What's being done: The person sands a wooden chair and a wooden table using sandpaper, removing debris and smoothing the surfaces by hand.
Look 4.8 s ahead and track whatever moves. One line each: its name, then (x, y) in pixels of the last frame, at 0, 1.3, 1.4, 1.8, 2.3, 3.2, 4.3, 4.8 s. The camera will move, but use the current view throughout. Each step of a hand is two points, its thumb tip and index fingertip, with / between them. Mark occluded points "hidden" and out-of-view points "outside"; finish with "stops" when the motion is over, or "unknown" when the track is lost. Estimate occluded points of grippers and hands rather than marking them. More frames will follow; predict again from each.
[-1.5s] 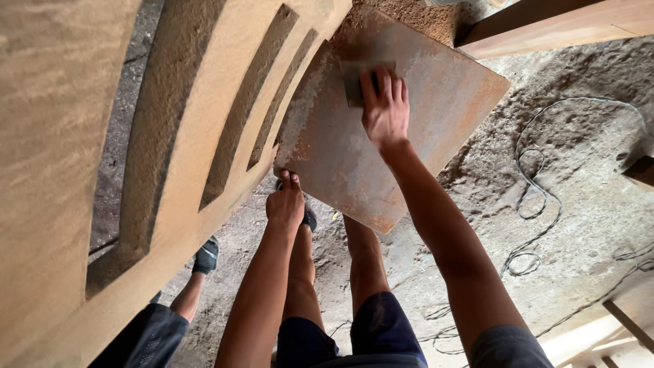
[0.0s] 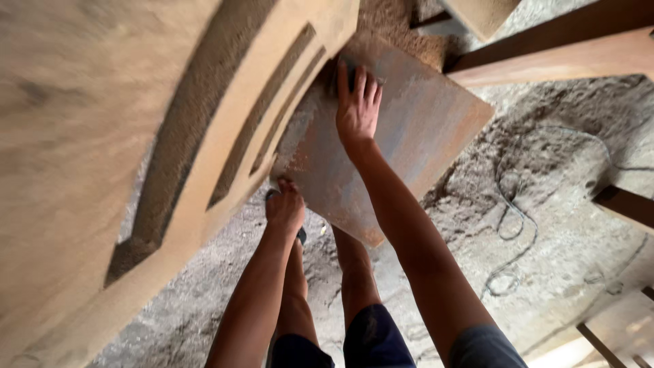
flat dark rectangular sanding pad: (354, 80) (361, 85) (365, 80) (379, 64) (436, 172) (349, 254) (367, 240) (365, 243)
left hand: (298, 199)/(292, 173) (322, 155)/(333, 125) (319, 154)/(332, 125) (319, 149)/(333, 125) (314, 150)/(331, 125) (303, 205)/(324, 182) (307, 206)/(324, 187) (301, 207)/(324, 186)
right hand: (359, 94)/(352, 59) (365, 95)/(361, 62) (362, 97)/(359, 64) (370, 87)/(370, 52) (432, 182)/(434, 162) (337, 262)/(346, 249) (354, 247)/(358, 235) (363, 246)/(364, 231)

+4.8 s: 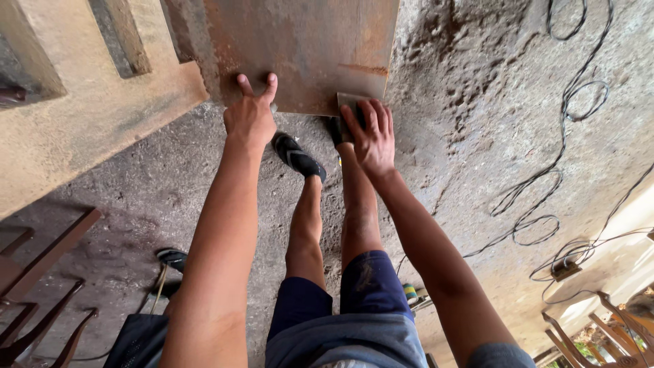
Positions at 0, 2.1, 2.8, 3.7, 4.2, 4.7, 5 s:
flat dark rectangular sanding pad: (359, 112) outside (391, 124) outside outside outside outside
left hand: (262, 110)/(275, 71) (254, 113)/(276, 74) (321, 49)/(338, 1) (313, 43)/(334, 8) (312, 43)/(333, 14) (324, 42)/(335, 6) (327, 39)/outside
right hand: (359, 118)/(347, 97) outside (389, 134)/(394, 118) outside outside outside outside

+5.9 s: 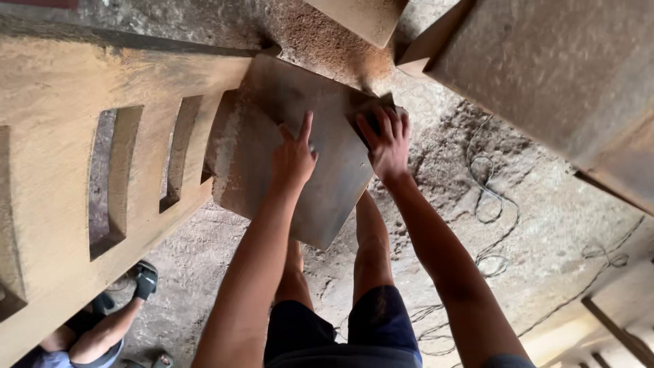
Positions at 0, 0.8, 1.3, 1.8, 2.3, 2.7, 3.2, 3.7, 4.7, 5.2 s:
flat dark rectangular sanding pad: (372, 116) (408, 100) (371, 86) (322, 61) (321, 68) (316, 90) (257, 91) (260, 84) (241, 214) (226, 202)
left hand: (313, 147)/(309, 111) (309, 139)/(308, 101) (310, 137)/(307, 103) (304, 142)/(307, 103) (303, 132)/(306, 99) (295, 158)/(289, 125) (273, 199)/(260, 173) (270, 202)/(261, 175) (278, 257)/(259, 235) (310, 241)/(290, 228)
right hand: (378, 129)/(361, 115) (438, 85)/(433, 81) (377, 91)/(373, 87) (333, 67)/(320, 61) (332, 79)/(327, 65) (320, 96)/(323, 83) (257, 91)/(267, 87) (263, 88)/(272, 77) (252, 219)/(237, 222) (248, 211)/(225, 211)

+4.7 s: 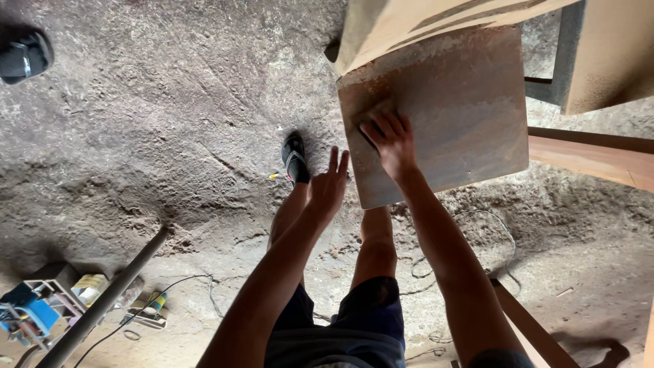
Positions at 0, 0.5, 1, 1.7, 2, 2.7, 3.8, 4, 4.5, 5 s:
flat dark rectangular sanding pad: (376, 123) (360, 98) (365, 108) (362, 96) (367, 79) (360, 76) (384, 81) (318, 117) (535, 35) (471, 98)
left hand: (332, 184)/(343, 152) (363, 195)/(356, 170) (369, 185)/(352, 165) (369, 192)/(356, 168) (369, 190)/(355, 167) (367, 186)/(354, 164) (365, 194)/(352, 167) (367, 199)/(352, 173) (378, 200)/(369, 177) (386, 191)/(379, 167)
right hand: (377, 136)/(365, 125) (365, 125)/(353, 105) (368, 123)/(352, 108) (384, 108)/(363, 97) (391, 83)/(370, 74) (389, 79)/(369, 69) (382, 104)/(379, 90) (334, 126)/(329, 109) (509, 56)/(523, 39) (488, 100)/(493, 92)

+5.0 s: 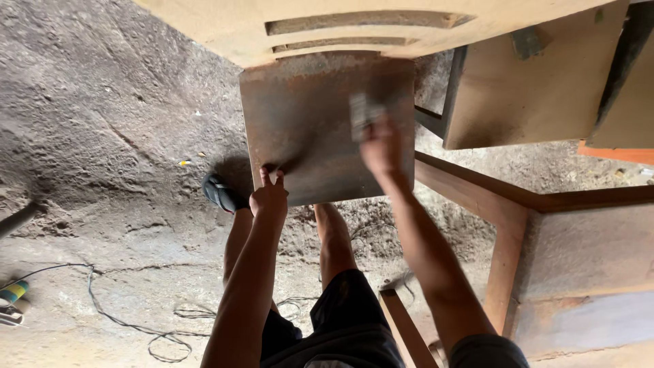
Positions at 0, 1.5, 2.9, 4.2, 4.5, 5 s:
flat dark rectangular sanding pad: (363, 117) outside outside (272, 336) (298, 345) outside
left hand: (284, 193)/(281, 168) (112, 296)/(96, 288) outside outside outside (0, 213)/outside
right hand: (376, 121)/(381, 115) outside outside (270, 346)/(282, 336) (306, 352)/(309, 347) (239, 366)/(250, 358)

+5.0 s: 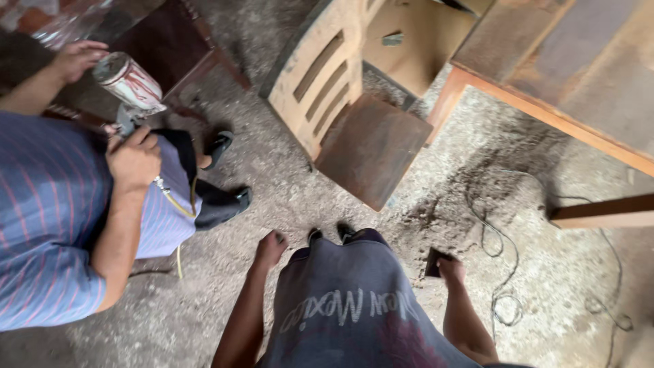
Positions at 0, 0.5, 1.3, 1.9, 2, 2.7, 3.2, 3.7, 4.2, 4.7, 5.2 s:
flat dark rectangular sanding pad: (437, 263) (424, 236) (361, 154) (303, 114) (302, 113) (306, 92) (329, 63) (341, 50) (303, 111) (372, 129) (403, 160)
small grey lump: hidden hidden hidden (278, 94) (277, 92) (268, 86) (270, 87) (273, 90) (278, 93) (278, 95) (311, 30)
left hand: (289, 239)/(282, 236) (252, 290)/(251, 298) (276, 118)/(262, 97) (279, 93)/(273, 72) (279, 90)/(272, 69) (270, 80)/(264, 64) (273, 83)/(267, 66) (276, 86)/(269, 71) (278, 90)/(273, 71) (281, 93)/(272, 77) (307, 32)/(297, 24)
right hand: (435, 254)/(441, 252) (423, 230)/(432, 229) (363, 160)/(364, 153) (302, 136)/(302, 110) (303, 131)/(303, 106) (311, 101)/(312, 78) (327, 85)/(331, 54) (337, 72)/(346, 42) (311, 125)/(307, 101) (375, 134)/(374, 125) (405, 155)/(405, 155)

